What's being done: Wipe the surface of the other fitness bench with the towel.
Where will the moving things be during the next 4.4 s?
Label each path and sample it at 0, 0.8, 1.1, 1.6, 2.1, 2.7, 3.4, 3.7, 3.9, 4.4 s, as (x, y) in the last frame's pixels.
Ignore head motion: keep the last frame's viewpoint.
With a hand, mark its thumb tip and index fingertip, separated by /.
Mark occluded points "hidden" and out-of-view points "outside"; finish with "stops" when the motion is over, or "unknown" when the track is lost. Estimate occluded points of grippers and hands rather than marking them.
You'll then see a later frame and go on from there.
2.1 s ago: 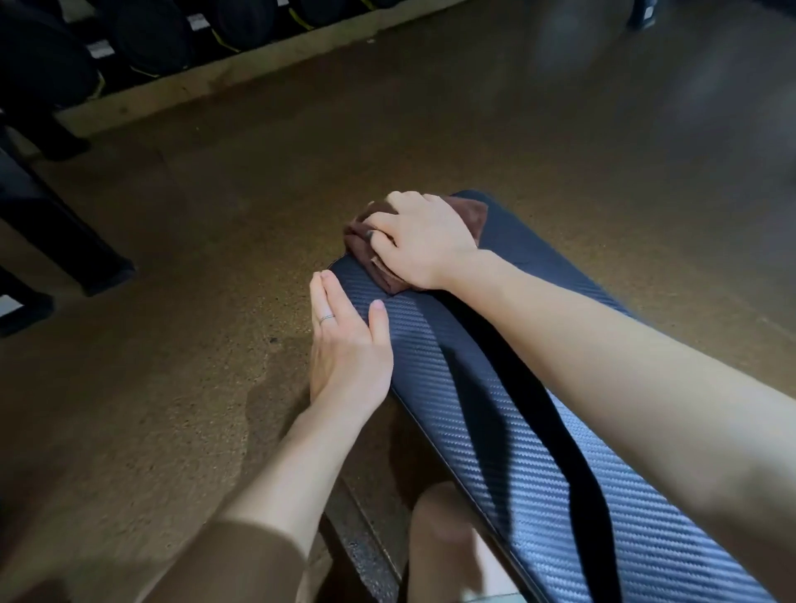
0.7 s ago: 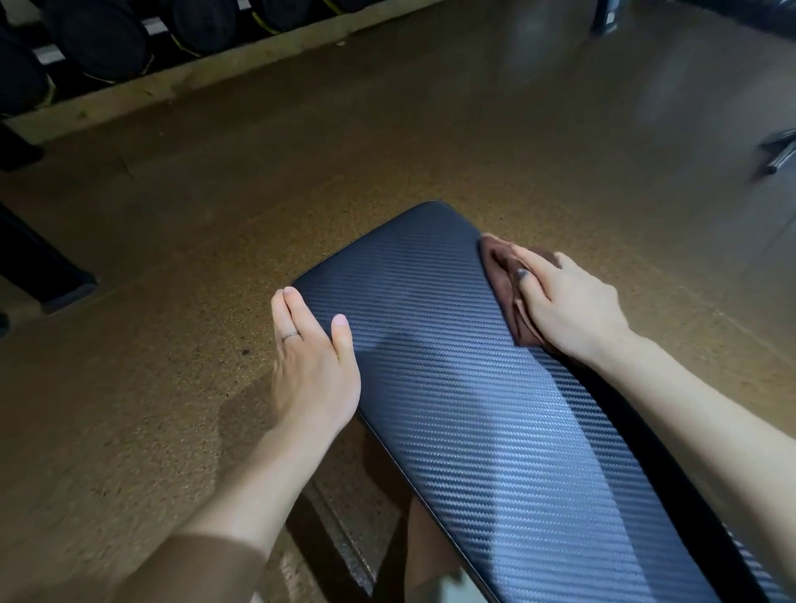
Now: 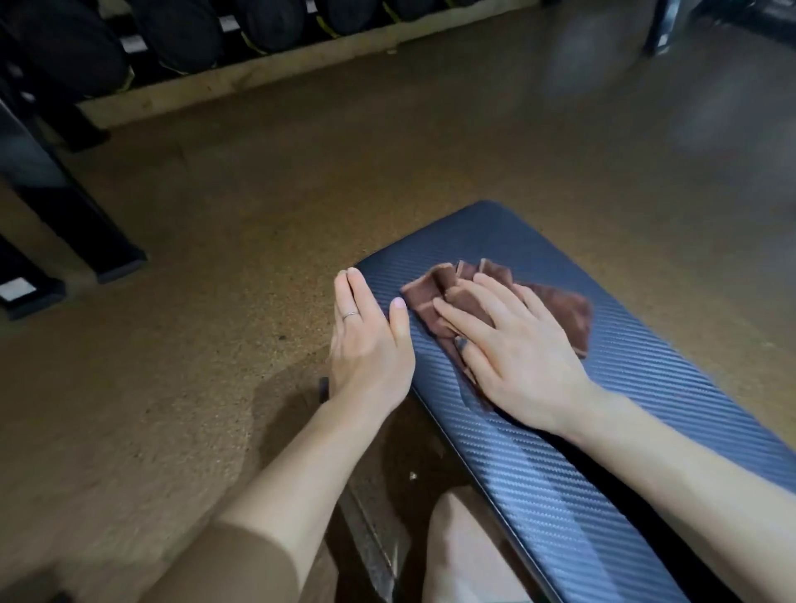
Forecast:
brown towel: (491, 311) (446, 359) (403, 278) (476, 213) (499, 275) (510, 228) (421, 254) (457, 380) (439, 352) (330, 262)
left hand: (391, 297)/(348, 265) (365, 375)/(353, 304) (363, 374)/(353, 328) (375, 305)/(355, 298) (389, 312)/(347, 302) (391, 309)/(354, 297) (338, 327)/(346, 313) (332, 369)/(348, 305) (328, 371)/(352, 304) (272, 359)/(253, 284)
right hand: (470, 341)/(445, 306) (427, 423)/(404, 396) (350, 313)/(344, 302) (467, 215)/(456, 206) (473, 290)/(461, 264) (511, 237)/(500, 215) (361, 278)/(358, 264) (441, 450)/(412, 407) (408, 399)/(387, 362) (334, 299)/(316, 272)

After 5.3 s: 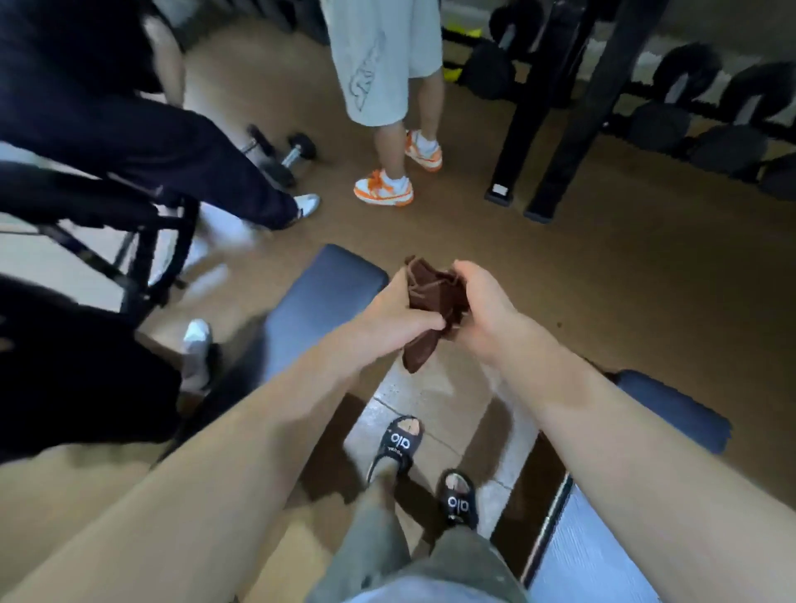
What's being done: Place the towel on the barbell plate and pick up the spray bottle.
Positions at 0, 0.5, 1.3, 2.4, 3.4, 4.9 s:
brown towel: (433, 305) (99, 507) outside outside outside outside
left hand: (444, 328)/(439, 290) (138, 463)/(146, 432) outside outside outside outside
right hand: (455, 271)/(436, 285) (128, 411)/(155, 416) outside outside outside outside

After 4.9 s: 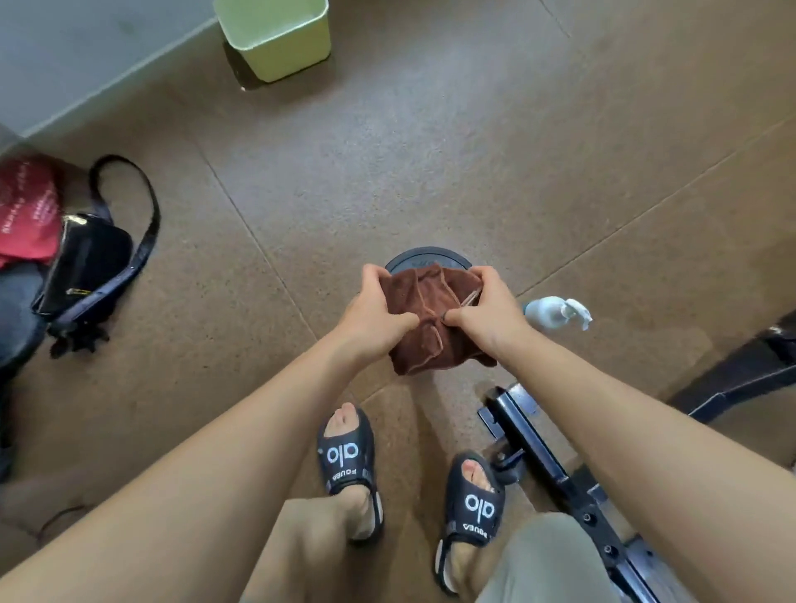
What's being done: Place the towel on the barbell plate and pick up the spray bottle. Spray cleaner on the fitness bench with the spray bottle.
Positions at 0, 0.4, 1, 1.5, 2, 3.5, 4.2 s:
brown towel: (433, 317) (456, 321) (444, 310) (444, 310) hidden hidden hidden
white spray bottle with blue label: (553, 313) (553, 313) (566, 356) outside hidden hidden outside
left hand: (414, 319)/(392, 285) (462, 299)/(456, 244) (614, 396)/(599, 289) unknown
right hand: (445, 315)/(464, 273) (534, 287)/(547, 267) (617, 368)/(614, 365) unknown

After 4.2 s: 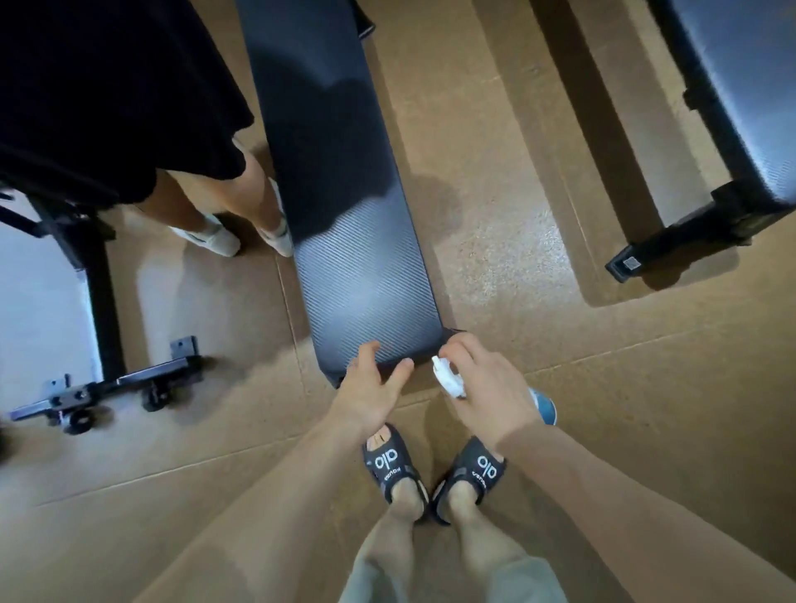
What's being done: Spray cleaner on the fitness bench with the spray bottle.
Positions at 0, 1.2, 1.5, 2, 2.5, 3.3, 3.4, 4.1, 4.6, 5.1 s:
white spray bottle with blue label: (495, 393) (474, 294) (461, 243) (475, 184) (420, 96) (409, 23) (407, 17) outside outside outside
left hand: (410, 358)/(381, 342) (428, 303)/(392, 279) (423, 305)/(387, 281) (416, 206)/(378, 183) (394, 159)/(367, 140) (377, 75)/(340, 44) (377, 74)/(339, 45) outside (341, 1)/outside outside
right hand: (461, 402)/(442, 369) (450, 278)/(445, 271) (461, 246)/(452, 237) (447, 171)/(434, 161) (415, 98)/(399, 94) (379, 19)/(369, 7) (378, 11)/(365, 2) outside outside outside

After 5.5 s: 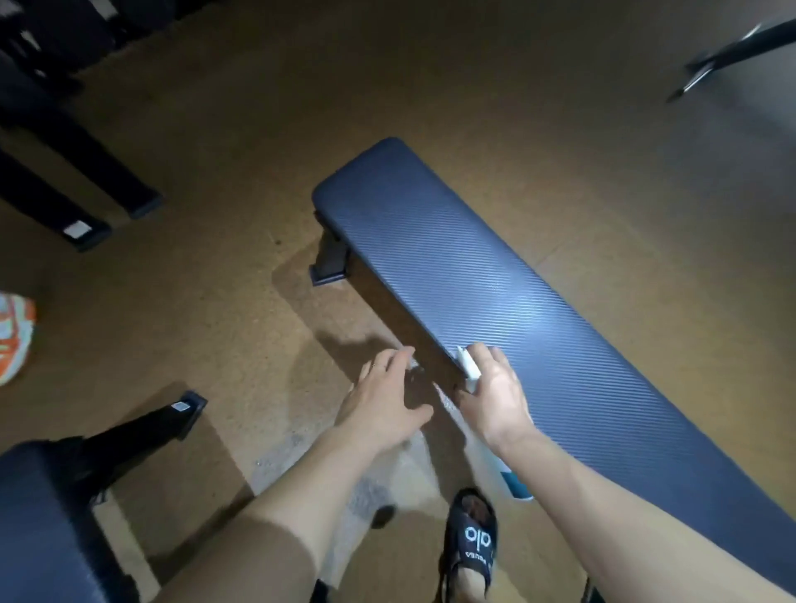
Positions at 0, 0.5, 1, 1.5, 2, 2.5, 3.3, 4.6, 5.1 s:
white spray bottle with blue label: (495, 435) (474, 317) (407, 267) (397, 274) (441, 355) (491, 421) (502, 485) outside outside
left hand: (432, 407)/(415, 348) (469, 280)/(473, 247) (372, 253)/(365, 218) (357, 263)/(366, 223) (406, 297)/(427, 263) (435, 333)/(441, 294) (491, 381)/(506, 329) (627, 540)/(646, 491) outside
right hand: (466, 392)/(462, 370) (445, 272)/(463, 253) (402, 240)/(405, 226) (391, 243)/(393, 232) (447, 311)/(455, 290) (497, 381)/(504, 370) (524, 440)/(539, 432) outside outside

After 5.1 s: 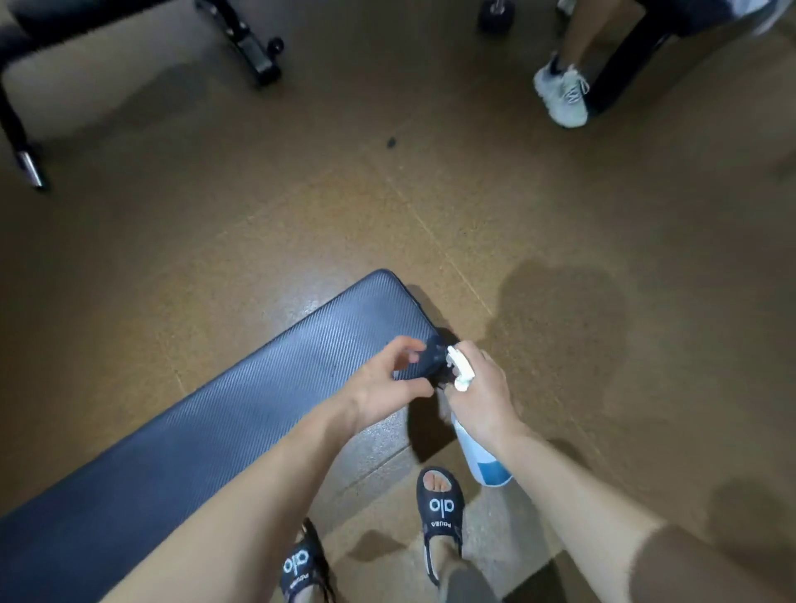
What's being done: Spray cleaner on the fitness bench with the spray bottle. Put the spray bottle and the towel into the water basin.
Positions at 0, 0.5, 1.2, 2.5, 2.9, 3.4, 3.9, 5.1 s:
white spray bottle with blue label: (475, 433) (701, 354) outside hidden hidden hidden hidden hidden
left hand: (432, 391)/(429, 353) (683, 224)/(632, 235) outside unknown
right hand: (454, 388)/(447, 362) (716, 271)/(724, 235) outside unknown

